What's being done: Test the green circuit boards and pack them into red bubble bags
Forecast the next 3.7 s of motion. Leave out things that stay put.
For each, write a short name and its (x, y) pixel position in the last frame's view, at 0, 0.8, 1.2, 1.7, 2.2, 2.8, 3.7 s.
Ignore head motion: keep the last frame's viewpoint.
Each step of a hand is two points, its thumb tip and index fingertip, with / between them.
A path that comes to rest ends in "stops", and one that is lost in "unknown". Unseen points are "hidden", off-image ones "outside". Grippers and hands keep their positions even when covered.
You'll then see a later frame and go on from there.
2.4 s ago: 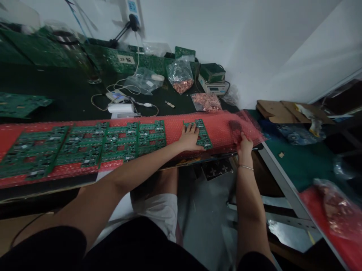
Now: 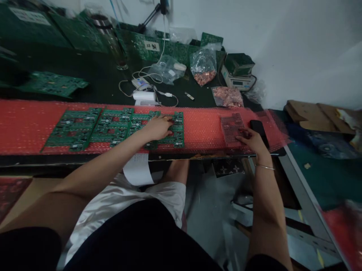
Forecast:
green circuit board: (171, 129) (214, 129) (207, 130) hidden hidden hidden hidden
green circuit board: (143, 126) (143, 126) (143, 126) (143, 126) (142, 132) (180, 130) (181, 131)
long red bubble wrap sheet: (141, 129) (156, 129) (154, 129) (144, 129) (128, 131) (136, 129) (129, 129)
left hand: (169, 131)/(172, 125) (213, 131)/(214, 129) (206, 116)/(205, 111) (203, 133)/(206, 131) (161, 130)/(167, 128) (178, 133)/(182, 130) (169, 131)/(174, 130)
right hand: (236, 137)/(238, 130) (236, 134)/(239, 126) (212, 135)/(214, 126) (219, 133)/(223, 125) (213, 134)/(217, 123) (212, 131)/(214, 119) (178, 136)/(181, 128)

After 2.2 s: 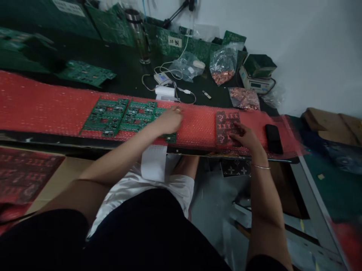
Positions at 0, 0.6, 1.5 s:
green circuit board: (165, 125) (199, 127) (201, 128)
left hand: (181, 125)/(186, 123) (196, 129)/(200, 127) (189, 127)/(192, 126)
right hand: (229, 134)/(234, 123) (229, 131)/(232, 119) (196, 132)/(199, 125)

